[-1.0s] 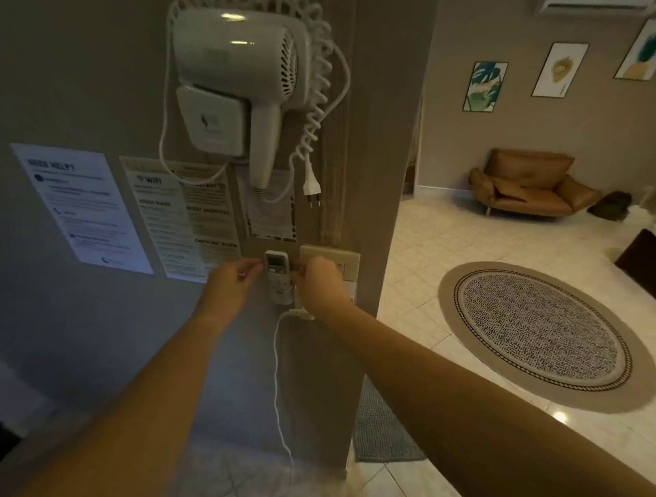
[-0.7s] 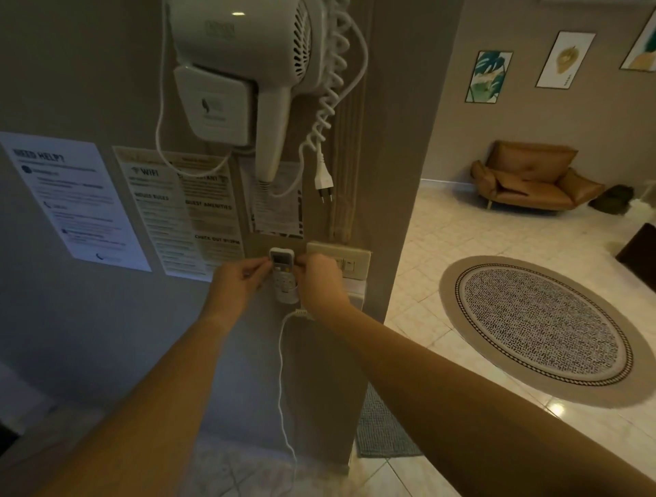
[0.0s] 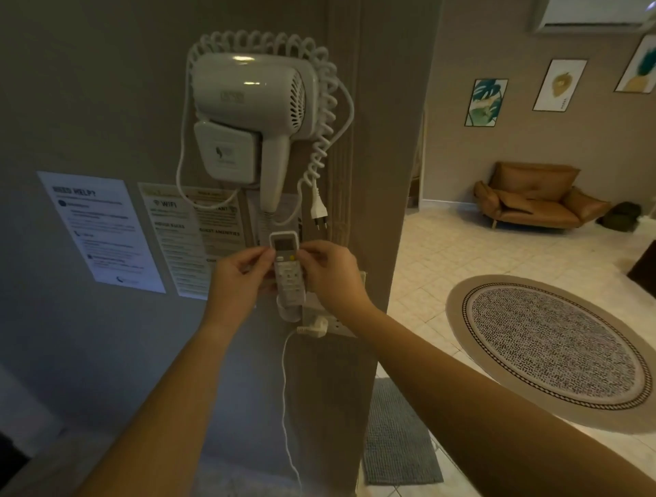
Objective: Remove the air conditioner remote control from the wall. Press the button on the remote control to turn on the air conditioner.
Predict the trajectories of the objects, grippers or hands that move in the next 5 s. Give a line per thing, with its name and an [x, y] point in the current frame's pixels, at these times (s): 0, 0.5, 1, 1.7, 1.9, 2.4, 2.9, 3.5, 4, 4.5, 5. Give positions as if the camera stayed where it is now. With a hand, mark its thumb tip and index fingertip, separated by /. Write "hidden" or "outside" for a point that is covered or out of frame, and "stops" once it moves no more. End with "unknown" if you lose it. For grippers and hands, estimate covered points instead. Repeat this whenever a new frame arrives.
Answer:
white air conditioner remote control: [288, 268] [467, 303] outside hidden outside outside outside outside outside outside outside
left hand: [271, 255]/[278, 252] [452, 282]/[452, 273] outside unknown
right hand: [303, 252]/[298, 250] [490, 287]/[474, 279] outside unknown

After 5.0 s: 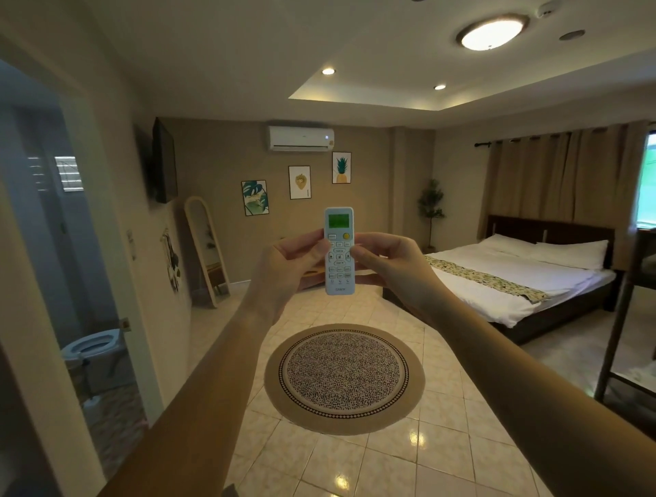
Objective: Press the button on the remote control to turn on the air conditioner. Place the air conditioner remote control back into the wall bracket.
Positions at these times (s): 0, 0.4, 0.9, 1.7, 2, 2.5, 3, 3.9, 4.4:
white air conditioner remote control: [339, 251] [342, 253] [344, 253] [305, 286] [236, 312] [31, 357] outside outside outside
left hand: [324, 245]/[328, 230] [327, 248]/[330, 234] [329, 248]/[332, 233] [289, 280]/[292, 267] [218, 307]/[223, 292] [2, 353]/[12, 336] outside outside outside
right hand: [358, 252]/[346, 243] [360, 254]/[349, 245] [363, 255]/[351, 245] [321, 286]/[312, 275] [252, 310]/[247, 296] [56, 350]/[56, 336] outside outside outside

